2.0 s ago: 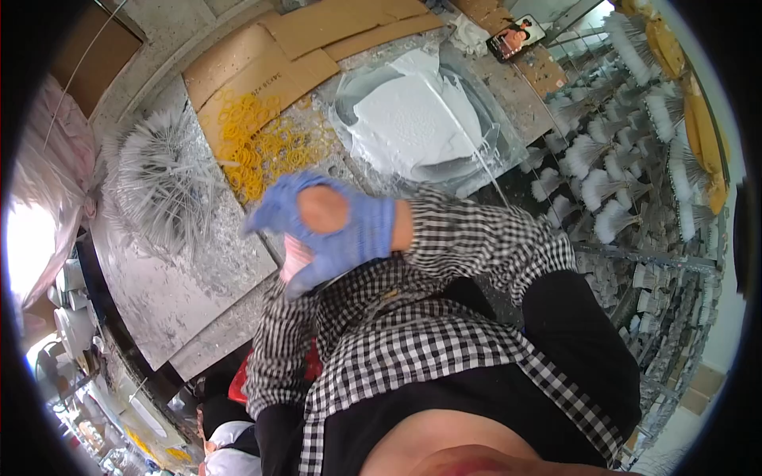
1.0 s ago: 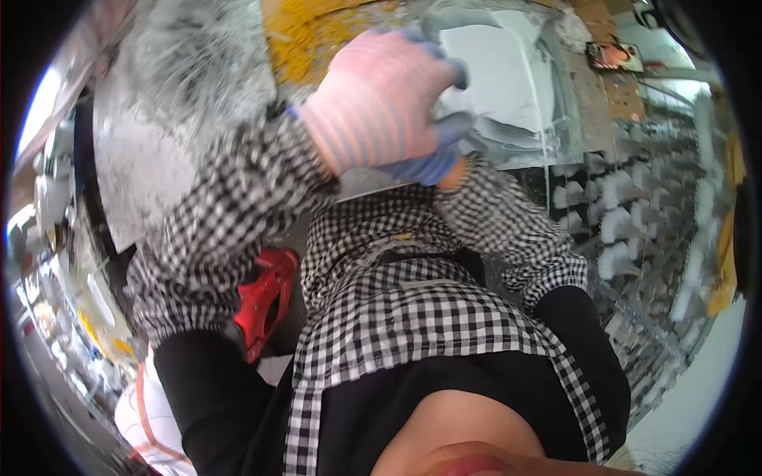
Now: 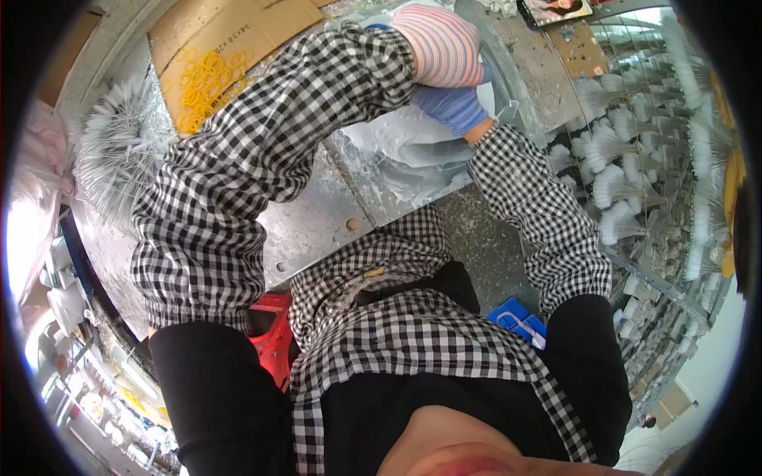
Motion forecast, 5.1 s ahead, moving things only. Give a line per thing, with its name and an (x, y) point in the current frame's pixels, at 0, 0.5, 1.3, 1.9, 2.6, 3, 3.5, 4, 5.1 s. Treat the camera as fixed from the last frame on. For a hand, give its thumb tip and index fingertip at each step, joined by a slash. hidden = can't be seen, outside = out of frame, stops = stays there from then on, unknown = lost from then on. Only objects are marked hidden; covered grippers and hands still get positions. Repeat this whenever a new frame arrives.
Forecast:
rubber-banded bundle of thin white-bristled wire brushes: hidden hidden hidden hidden (291, 187) (280, 212) (308, 213) (316, 200) (267, 181)
left hand: (486, 72)/(460, 50) (483, 76)/(461, 50) (495, 72)/(464, 59) (485, 74)/(465, 50) (260, 196)/(317, 159) (316, 216)/(296, 189) (285, 216)/(305, 188) (354, 227)/(331, 189) (224, 173)/(250, 135)
right hand: (390, 86)/(399, 51) (379, 95)/(390, 52) (389, 85)/(399, 50) (379, 87)/(392, 49) (298, 209)/(262, 214) (375, 289)/(352, 292) (386, 264)/(378, 259) (382, 256)/(375, 250) (425, 203)/(419, 186)

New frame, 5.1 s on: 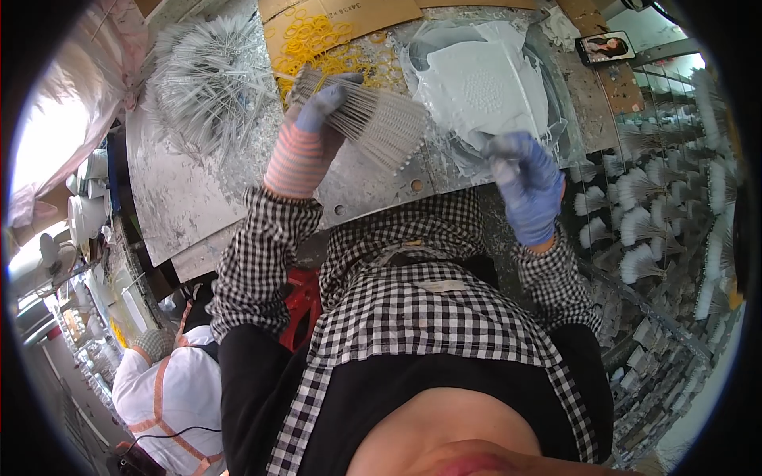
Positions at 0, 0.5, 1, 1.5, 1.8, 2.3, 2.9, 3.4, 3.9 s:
rubber-banded bundle of thin white-bristled wire brushes: (363, 114) (390, 154) (389, 150) (380, 117) (412, 82) (507, 86) (503, 89) (399, 74) (343, 121)
left hand: (338, 88)/(354, 78) (371, 106)/(394, 111) (376, 111)/(391, 106) (393, 100)/(379, 67) (435, 66)/(420, 47) (496, 84)/(524, 63) (485, 92)/(517, 70) (377, 53)/(395, 47) (325, 124)/(343, 107)
right hand: (492, 160)/(491, 145) (427, 88)/(417, 75) (405, 123)/(405, 108) (416, 141)/(415, 121) (446, 113)/(448, 95) (481, 94)/(492, 81) (480, 99)/(492, 88) (519, 144)/(529, 129) (454, 203)/(455, 192)

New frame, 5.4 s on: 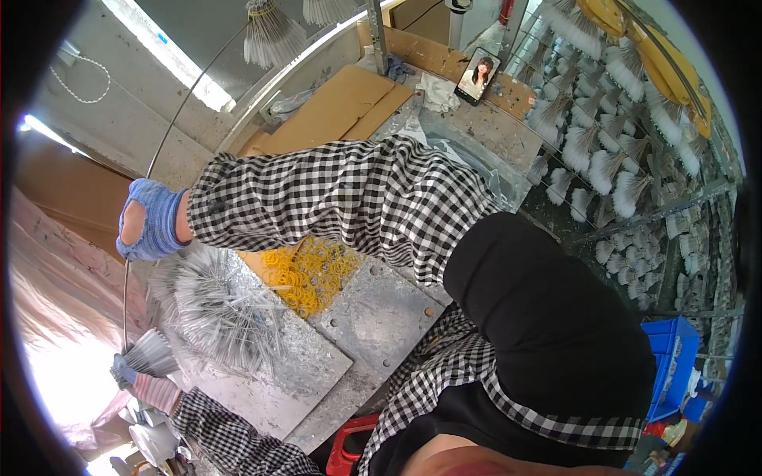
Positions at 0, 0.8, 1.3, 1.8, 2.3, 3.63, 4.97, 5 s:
rubber-banded bundle of thin white-bristled wire brushes: (148, 356) (152, 321) (178, 128) (208, 80) (220, 102) hidden hidden hidden
left hand: (122, 355)/(121, 349) (144, 295)/(127, 300) (196, 108)/(176, 106) (235, 84)/(187, 77) (338, 329)/(315, 311) (246, 360)/(224, 340) (254, 393)/(234, 373) (258, 396)/(234, 375)
right hand: (133, 242)/(144, 237) (208, 258)/(204, 248) (414, 337)/(404, 330) (432, 340)/(422, 333) (419, 345)/(409, 343) (247, 323)/(236, 328) (233, 351)/(233, 347) (235, 353)/(234, 349)

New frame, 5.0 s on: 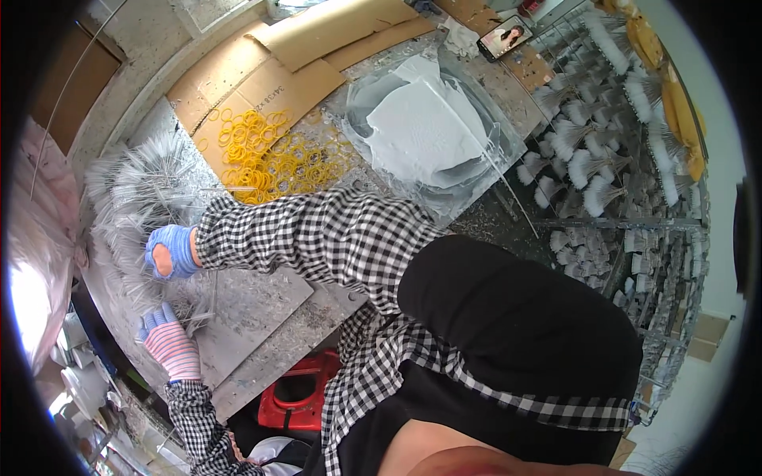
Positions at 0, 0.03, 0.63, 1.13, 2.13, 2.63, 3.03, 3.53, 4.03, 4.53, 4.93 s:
loose bunch of thin white-bristled wire brushes: (176, 319) (176, 320) (184, 329) (186, 325) (191, 333) (195, 338) (173, 344) (135, 318) (204, 264) (218, 271) (222, 274)
left hand: (184, 330)/(162, 304) (188, 333)/(163, 307) (179, 330)/(162, 312) (185, 339)/(172, 314) (195, 339)/(187, 323) (195, 339)/(193, 327) (173, 343)/(167, 329) (121, 312)/(121, 297) (234, 246)/(221, 238) (228, 256)/(215, 251) (223, 258)/(209, 251)
right hand: (163, 276)/(163, 271) (165, 279)/(165, 274) (170, 312)/(163, 308) (171, 304)/(168, 299) (175, 308)/(175, 300) (176, 305)/(173, 296) (169, 298)/(169, 292) (183, 241)/(169, 243) (256, 290)/(254, 266) (259, 298)/(256, 278) (263, 297)/(251, 282)

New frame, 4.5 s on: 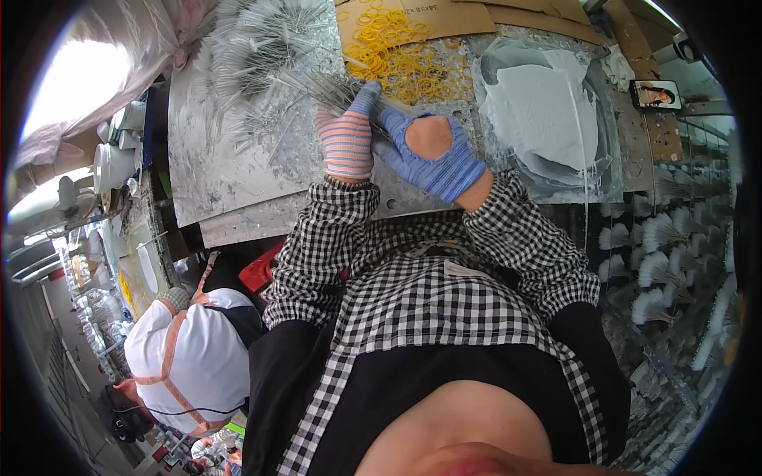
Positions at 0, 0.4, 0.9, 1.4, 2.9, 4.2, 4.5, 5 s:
loose bunch of thin white-bristled wire brushes: (351, 98) (353, 102) (361, 113) (351, 115) (382, 113) (372, 87) (340, 95) (332, 90)
left hand: (372, 91)/(354, 83) (364, 90)/(350, 79) (351, 100)/(347, 89) (321, 80)/(318, 76) (401, 111)/(398, 88) (407, 91)/(393, 61) (345, 71)/(332, 57) (304, 82)/(299, 72)
right hand: (377, 143)/(385, 125) (379, 145)/(377, 126) (391, 150)/(388, 131) (405, 122)/(406, 119) (425, 113)/(423, 111) (389, 63)/(399, 57) (403, 77)/(407, 61) (389, 156)/(395, 144)

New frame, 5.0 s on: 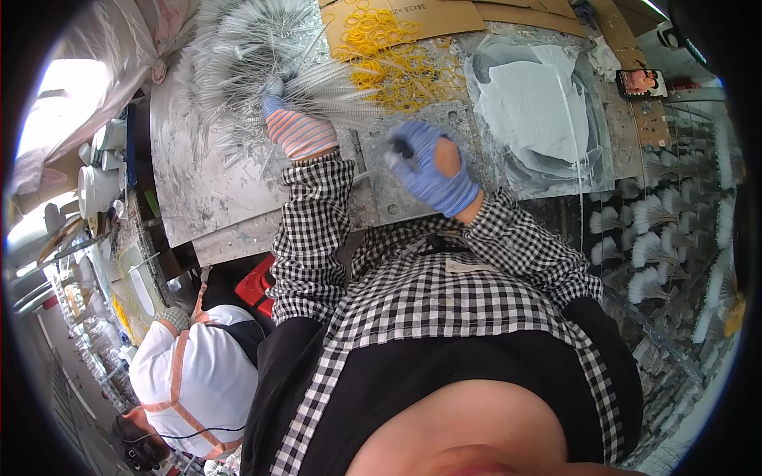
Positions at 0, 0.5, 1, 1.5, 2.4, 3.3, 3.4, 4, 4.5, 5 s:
loose bunch of thin white-bristled wire brushes: (321, 94) (362, 176) (408, 210) (420, 223) (432, 239) (405, 189) (409, 190) (436, 234) (426, 240) (399, 236)
left hand: (293, 87)/(286, 77) (349, 128)/(354, 116) (412, 176)/(404, 160) (425, 194)/(424, 173) (457, 215)/(450, 181) (392, 148)/(380, 135) (397, 150)/(384, 137) (451, 203)/(451, 194) (441, 223)/(440, 212) (393, 214)/(396, 197)
right hand: (386, 160)/(392, 146) (465, 119)/(451, 112) (479, 197)/(465, 176) (441, 203)/(424, 181) (438, 177)/(431, 160) (438, 226)/(437, 204) (436, 225)/(438, 202) (503, 234)/(496, 212) (470, 207)/(459, 202) (491, 230)/(480, 217)

